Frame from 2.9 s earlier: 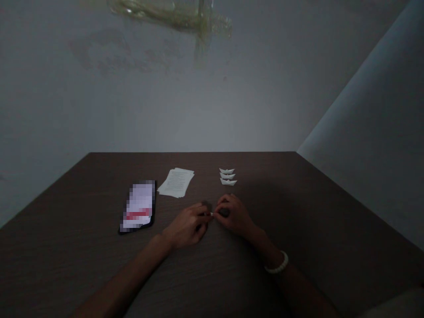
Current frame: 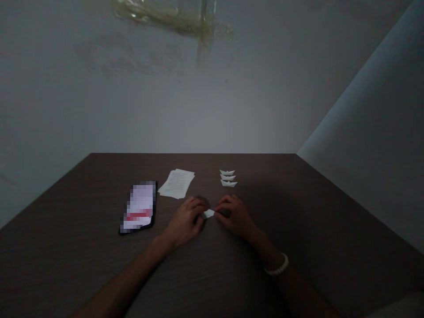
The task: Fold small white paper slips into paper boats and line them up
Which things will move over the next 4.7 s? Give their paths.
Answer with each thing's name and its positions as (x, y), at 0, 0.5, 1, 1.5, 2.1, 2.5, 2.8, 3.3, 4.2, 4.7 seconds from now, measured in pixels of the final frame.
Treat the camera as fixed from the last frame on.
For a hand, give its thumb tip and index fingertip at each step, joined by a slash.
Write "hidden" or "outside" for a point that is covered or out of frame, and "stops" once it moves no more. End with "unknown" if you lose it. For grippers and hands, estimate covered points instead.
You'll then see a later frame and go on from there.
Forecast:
left hand: (202, 217)/(211, 213) (201, 215)/(210, 209) (203, 220)/(212, 212) (205, 218)/(211, 213) (209, 219)/(212, 216) (210, 218)/(212, 219) (208, 221)/(212, 218) (207, 218)/(210, 223) (205, 214)/(206, 219) (204, 212)/(206, 217)
right hand: (216, 213)/(215, 212) (219, 209)/(216, 211) (213, 222)/(214, 209) (216, 217)/(215, 212) (216, 221)/(212, 213) (216, 220)/(212, 215) (216, 216)/(214, 217) (215, 216)/(215, 218) (215, 221)/(210, 221) (215, 223)/(208, 223)

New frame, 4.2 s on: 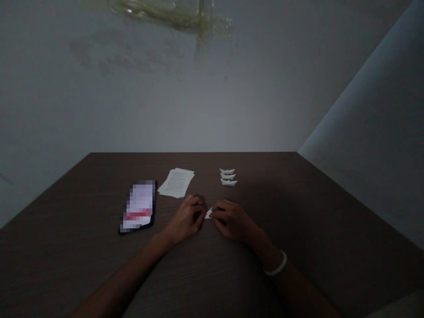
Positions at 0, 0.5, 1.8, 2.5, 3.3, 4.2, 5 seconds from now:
left hand: (205, 213)/(206, 218) (204, 211)/(206, 216) (199, 212)/(202, 215) (195, 210)/(202, 212) (202, 213)/(203, 213) (201, 213)/(204, 213) (204, 215)/(207, 213)
right hand: (215, 220)/(210, 220) (214, 222)/(208, 222) (215, 222)/(204, 219) (216, 225)/(201, 216) (216, 223)/(205, 221) (215, 224)/(205, 222) (220, 213)/(219, 209)

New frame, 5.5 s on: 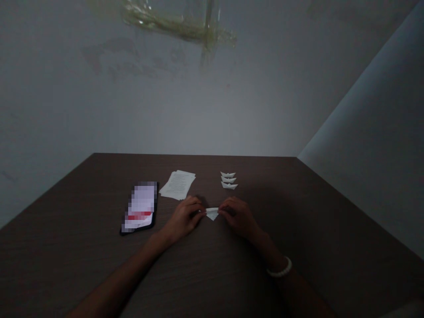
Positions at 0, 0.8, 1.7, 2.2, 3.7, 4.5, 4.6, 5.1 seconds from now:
left hand: (204, 213)/(206, 215) (201, 208)/(199, 206) (204, 210)/(205, 204) (205, 211)/(210, 208) (209, 223)/(211, 221) (210, 227)/(209, 223) stops
right hand: (220, 211)/(220, 212) (212, 221)/(211, 222) (214, 217)/(209, 207) (214, 215)/(211, 211) (215, 217)/(213, 217) (215, 219)/(212, 214) (215, 219)/(211, 213) (216, 219)/(215, 218)

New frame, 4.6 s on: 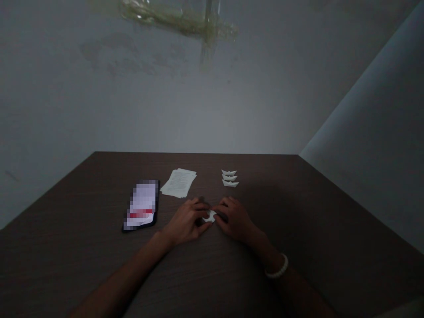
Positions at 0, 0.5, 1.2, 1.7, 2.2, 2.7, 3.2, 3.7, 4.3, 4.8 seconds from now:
left hand: (211, 224)/(210, 220) (211, 224)/(210, 221) (210, 224)/(210, 221) (210, 224)/(212, 221) (208, 220)/(207, 223) (208, 220)/(204, 227) (206, 220)/(200, 229) (205, 224)/(198, 232) (201, 226)/(200, 231) (203, 220)/(206, 224)
right hand: (216, 216)/(212, 210) (217, 216)/(215, 215) (219, 218)/(220, 221) (217, 216)/(211, 209) (217, 215)/(211, 210) (215, 215)/(212, 210) (213, 215)/(212, 210) (211, 216)/(212, 210) (211, 215)/(212, 210) (213, 220)/(206, 223)

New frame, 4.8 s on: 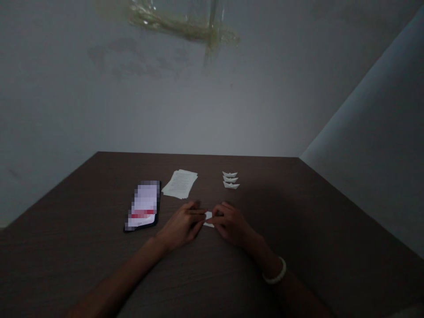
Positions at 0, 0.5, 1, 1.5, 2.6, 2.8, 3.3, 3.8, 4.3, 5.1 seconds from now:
left hand: (204, 221)/(207, 225) (203, 221)/(207, 224) (202, 222)/(206, 224) (203, 222)/(209, 221) (204, 223)/(209, 218) (207, 229)/(209, 219) (208, 232)/(209, 218) (205, 225)/(208, 226) (203, 223)/(203, 227) (204, 219)/(198, 223)
right hand: (214, 222)/(207, 224) (218, 226)/(210, 233) (221, 228)/(215, 235) (216, 218)/(214, 216) (215, 232)/(216, 237) (213, 232)/(215, 237) (214, 226)/(210, 220) (214, 223)/(212, 222) (214, 222)/(214, 224) (213, 218)/(214, 221)

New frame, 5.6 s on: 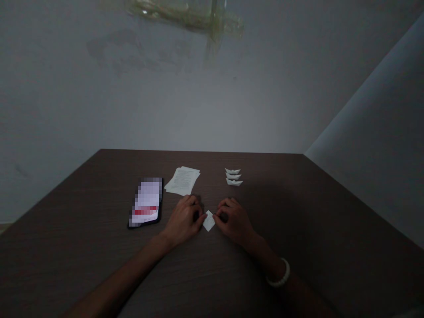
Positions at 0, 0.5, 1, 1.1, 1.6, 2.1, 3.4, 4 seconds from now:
left hand: (206, 215)/(201, 219) (205, 216)/(201, 220) (206, 220)/(209, 216) (208, 222)/(210, 219) (205, 223)/(213, 220) (204, 232)/(213, 229) (197, 237)/(214, 230) (199, 237)/(212, 231)

